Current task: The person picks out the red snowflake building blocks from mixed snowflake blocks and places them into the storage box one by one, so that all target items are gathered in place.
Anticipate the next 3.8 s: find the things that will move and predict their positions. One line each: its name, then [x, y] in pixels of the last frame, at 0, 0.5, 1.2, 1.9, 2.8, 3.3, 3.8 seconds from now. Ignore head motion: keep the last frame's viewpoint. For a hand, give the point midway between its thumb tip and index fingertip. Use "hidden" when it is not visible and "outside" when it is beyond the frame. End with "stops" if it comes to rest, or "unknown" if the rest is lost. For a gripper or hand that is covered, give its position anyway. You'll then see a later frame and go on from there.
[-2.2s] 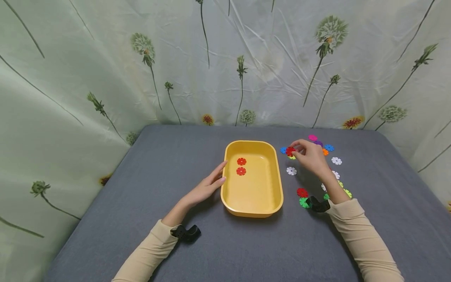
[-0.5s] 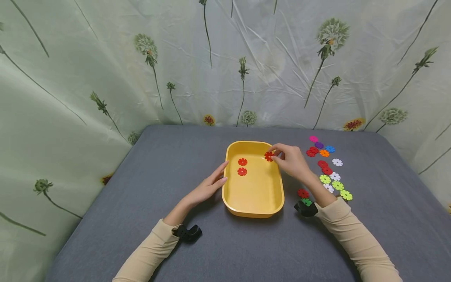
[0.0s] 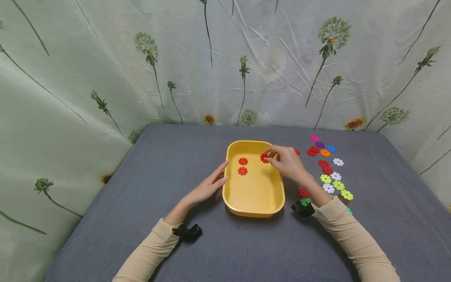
red snowflake block: [265, 157] [260, 160] [254, 166] [250, 172] [246, 178] [244, 180] [243, 181]
right hand: [264, 157] [259, 160] [253, 166] [248, 171] [243, 176] stops

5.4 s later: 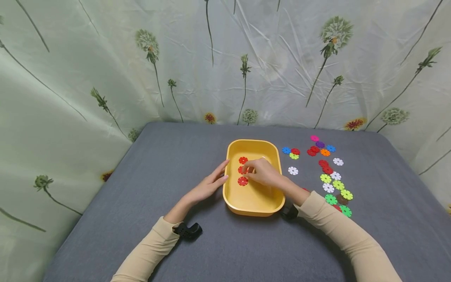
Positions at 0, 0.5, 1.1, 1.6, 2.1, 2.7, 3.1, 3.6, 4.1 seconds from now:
right hand: [242, 175] [250, 169] [262, 165] [274, 163] [285, 165] [292, 168] [295, 171] [298, 175] [301, 178]

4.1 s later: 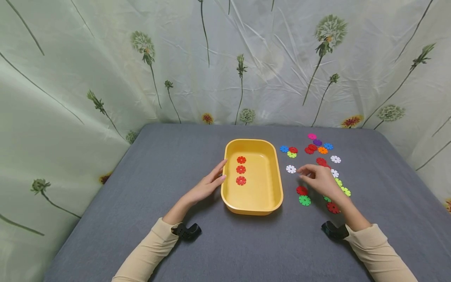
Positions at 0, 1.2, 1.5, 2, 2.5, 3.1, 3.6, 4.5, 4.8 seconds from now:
right hand: [299, 176] [299, 191] [301, 192] [302, 191] [301, 188] [300, 188] [301, 186] [299, 184] [298, 183]

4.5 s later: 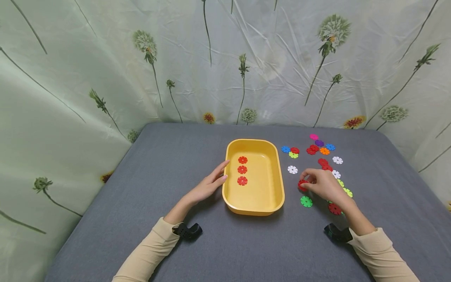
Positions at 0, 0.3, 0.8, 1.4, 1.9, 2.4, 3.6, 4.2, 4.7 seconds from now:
red snowflake block: [303, 186] [302, 185] [301, 180] [298, 176] [295, 173] [291, 173] [277, 173] [273, 174] [269, 174]
right hand: [300, 184] [300, 184] [299, 179] [297, 175] [293, 173] [290, 172] [275, 173] [271, 174] [267, 173]

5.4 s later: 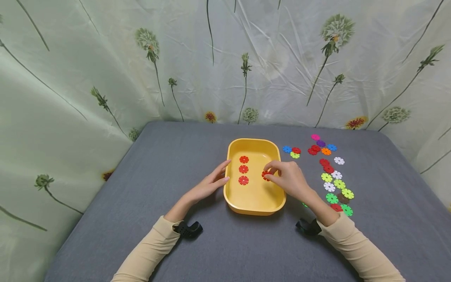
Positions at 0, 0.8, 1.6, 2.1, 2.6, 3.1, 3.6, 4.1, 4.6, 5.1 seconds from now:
red snowflake block: [266, 175] [263, 177] [258, 179] [254, 183] [251, 186] [249, 189] [246, 190] stops
right hand: [263, 175] [259, 176] [253, 180] [251, 183] [245, 188] [244, 190] [240, 191] [239, 191] [238, 191] [244, 194]

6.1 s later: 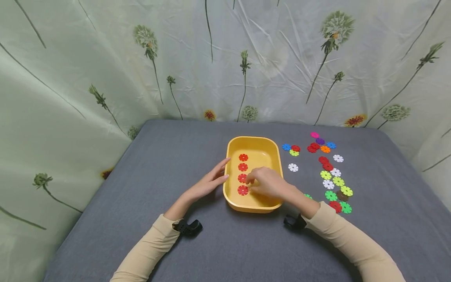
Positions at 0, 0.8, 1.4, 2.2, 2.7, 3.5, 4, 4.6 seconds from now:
right hand: [247, 188] [262, 176] [279, 174] [306, 181] [317, 189] [332, 203] [333, 208] [331, 209]

